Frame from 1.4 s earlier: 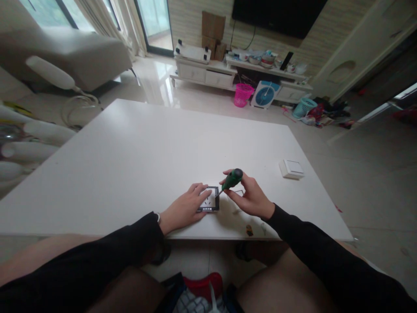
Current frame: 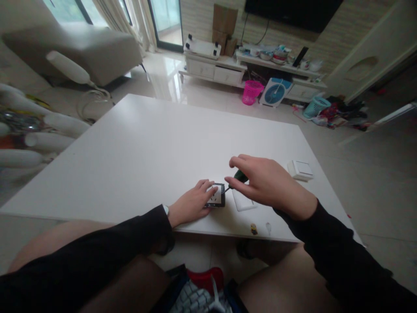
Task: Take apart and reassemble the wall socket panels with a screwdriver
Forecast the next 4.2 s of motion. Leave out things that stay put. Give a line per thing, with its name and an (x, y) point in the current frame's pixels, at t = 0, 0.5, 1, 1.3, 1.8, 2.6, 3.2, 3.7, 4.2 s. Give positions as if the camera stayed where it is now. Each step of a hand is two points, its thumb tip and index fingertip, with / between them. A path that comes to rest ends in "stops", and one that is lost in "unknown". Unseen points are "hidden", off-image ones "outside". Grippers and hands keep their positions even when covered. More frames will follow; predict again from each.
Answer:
right hand: (231, 178)/(234, 174) (232, 174)/(238, 172) (237, 177)/(231, 170) (229, 173)/(236, 168) (228, 177)/(239, 171) (234, 182)/(227, 177) (236, 183)/(227, 180) (225, 171)/(232, 169) (230, 177)/(227, 176)

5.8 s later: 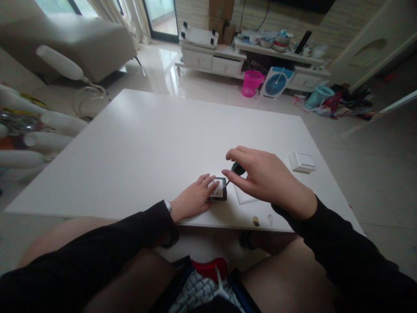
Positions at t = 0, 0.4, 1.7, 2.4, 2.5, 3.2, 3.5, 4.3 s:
green-handled screwdriver: (236, 170) (233, 170) (230, 190) (223, 193) (222, 194) (220, 196) (226, 193) (225, 191)
left hand: (208, 202)/(221, 184) (207, 202)/(221, 185) (209, 203)/(223, 187) (208, 203)/(222, 190) (206, 202)/(222, 190) (209, 204)/(218, 194) stops
right hand: (227, 171)/(229, 166) (235, 177)/(229, 165) (228, 192)/(228, 192) (224, 194)/(224, 192) (224, 193)/(224, 193) (224, 193)/(223, 193) (228, 193)/(226, 193) (223, 194)/(225, 194)

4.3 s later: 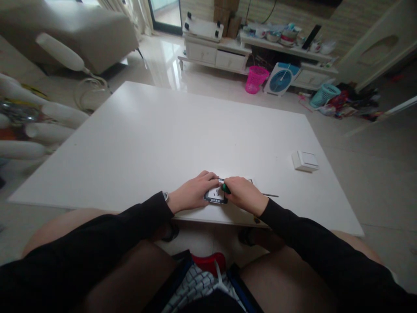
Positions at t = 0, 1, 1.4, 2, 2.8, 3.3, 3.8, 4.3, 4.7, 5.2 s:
green-handled screwdriver: (226, 188) (235, 183) (228, 188) (224, 192) (229, 188) (226, 188) (224, 193) (234, 185) (227, 188) (224, 191)

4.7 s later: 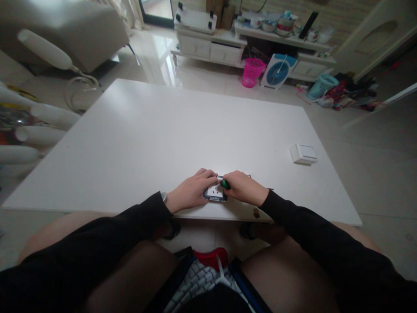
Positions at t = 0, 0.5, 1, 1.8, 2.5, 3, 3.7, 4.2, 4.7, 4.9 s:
green-handled screwdriver: (226, 184) (223, 188) (222, 188) (222, 192) (221, 196) (231, 184) (224, 189) (224, 189) (225, 187) (231, 182)
left hand: (208, 197)/(221, 187) (207, 197)/(221, 187) (210, 196)/(221, 188) (207, 196)/(220, 189) (213, 202)/(223, 180) (218, 201)/(217, 183) stops

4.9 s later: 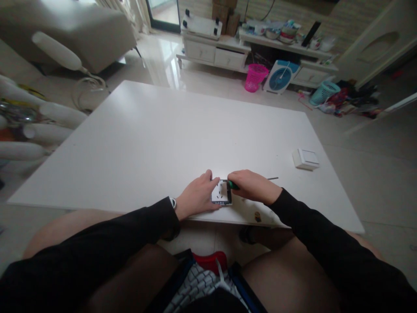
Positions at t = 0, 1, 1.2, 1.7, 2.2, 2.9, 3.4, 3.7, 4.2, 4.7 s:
green-handled screwdriver: (233, 185) (223, 200) (222, 203) (220, 206) (221, 211) (232, 189) (225, 192) (223, 195) (231, 190) (227, 190)
left hand: (221, 205)/(220, 186) (210, 204)/(222, 186) (208, 198)/(224, 188) (211, 207)/(229, 186) (214, 204)/(232, 184) (218, 206)/(221, 183) stops
right hand: (232, 190)/(231, 188) (225, 197)/(223, 198) (224, 198)/(222, 200) (222, 201)/(220, 203) (222, 205)/(218, 208) (230, 194)/(230, 195) (227, 194)/(225, 192) (227, 192)/(224, 192) (229, 194)/(228, 195) (225, 194)/(226, 196)

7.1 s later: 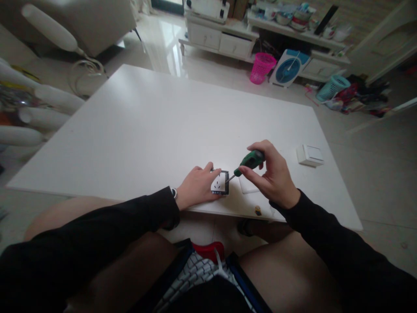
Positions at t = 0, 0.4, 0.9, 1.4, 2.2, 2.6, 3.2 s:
green-handled screwdriver: (245, 165) (244, 169) (244, 167) (244, 166) (251, 167) (247, 169) (229, 180)
left hand: (223, 194)/(221, 175) (222, 194)/(221, 175) (224, 193)/(221, 174) (235, 176)/(233, 182) (234, 184)/(235, 182) (216, 197)/(223, 175) (215, 197)/(219, 179)
right hand: (241, 167)/(246, 154) (248, 175)/(245, 163) (239, 170)/(246, 157) (236, 173)/(241, 156) (236, 169)/(247, 157) (240, 173)/(239, 174) (228, 185)/(228, 185)

